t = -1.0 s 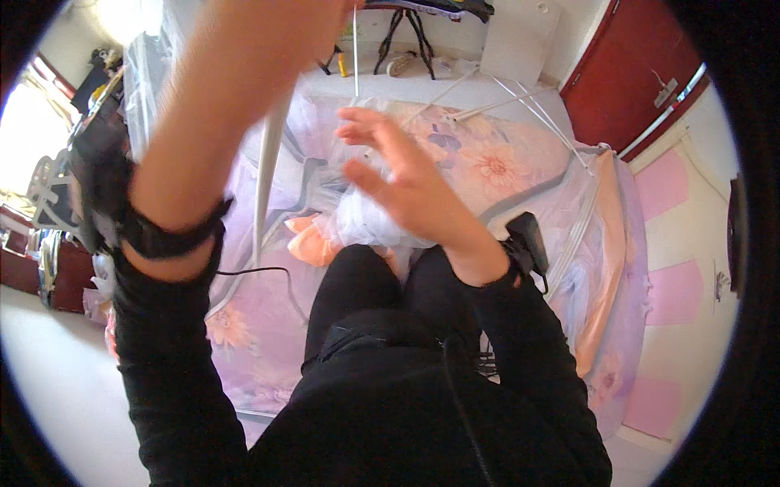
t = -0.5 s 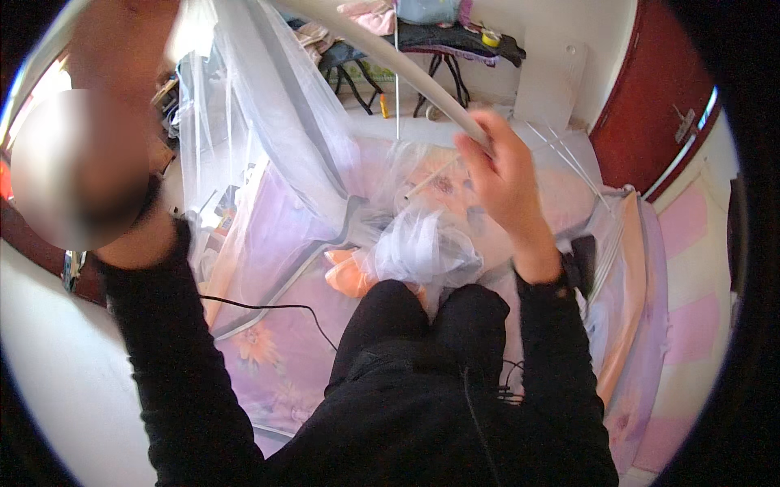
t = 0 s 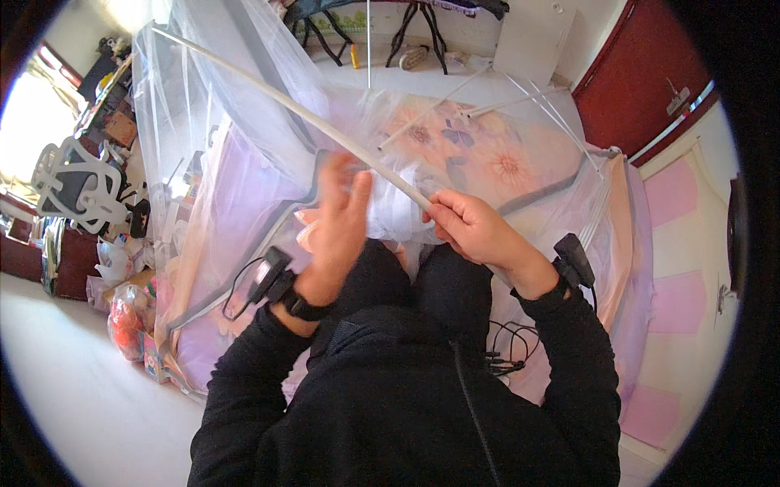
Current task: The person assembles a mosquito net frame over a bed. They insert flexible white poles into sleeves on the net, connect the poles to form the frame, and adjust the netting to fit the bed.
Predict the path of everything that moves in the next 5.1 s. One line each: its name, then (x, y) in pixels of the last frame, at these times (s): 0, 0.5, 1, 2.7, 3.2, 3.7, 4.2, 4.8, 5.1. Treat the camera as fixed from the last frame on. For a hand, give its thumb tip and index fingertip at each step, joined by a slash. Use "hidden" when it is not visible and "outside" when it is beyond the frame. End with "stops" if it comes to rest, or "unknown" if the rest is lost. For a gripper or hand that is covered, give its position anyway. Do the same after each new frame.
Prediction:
white pole segment: (299, 110) (284, 151) (268, 187) (325, 210) (266, 176) (259, 162) (266, 183) (266, 218) (237, 203)
white pole segment: (502, 278) (510, 309) (525, 282) (555, 289) (534, 291) (539, 299) (543, 286) (551, 272) (549, 273)
left hand: (365, 172)/(347, 149) (395, 235)/(381, 221) (395, 243)/(371, 233) (335, 218)/(326, 212) (351, 220)/(346, 214) (363, 222)/(360, 209) (379, 232)/(369, 221) (369, 244)/(360, 238) (322, 216)/(316, 213)
right hand: (430, 210)/(428, 223) (437, 262)/(441, 285) (442, 260)/(451, 258) (420, 261)/(426, 254) (422, 262)/(435, 258) (433, 251)/(446, 249) (440, 245)/(445, 243) (437, 251)/(445, 247) (463, 238)/(469, 233)

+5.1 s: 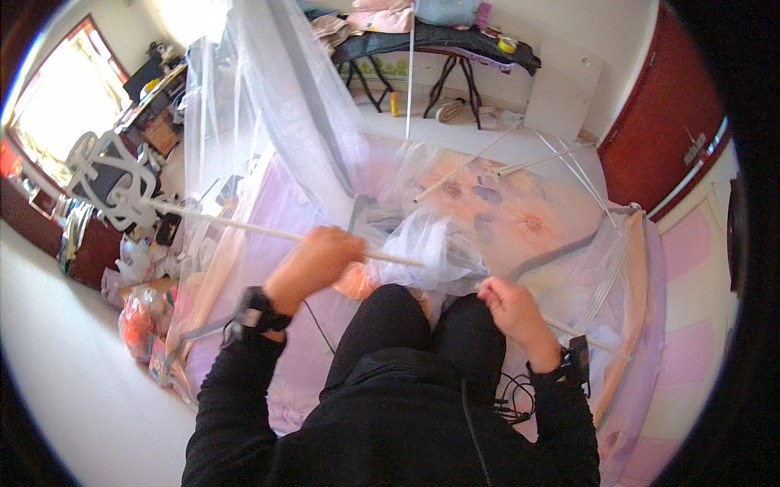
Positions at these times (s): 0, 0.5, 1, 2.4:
white pole segment: (283, 235) (445, 124) (497, 242) (567, 213)
white pole segment: (561, 326) (669, 230) (601, 224) (571, 220)
left hand: (360, 259)/(356, 255) (486, 144)/(493, 124) (554, 239)/(555, 211) (434, 164)/(426, 163)

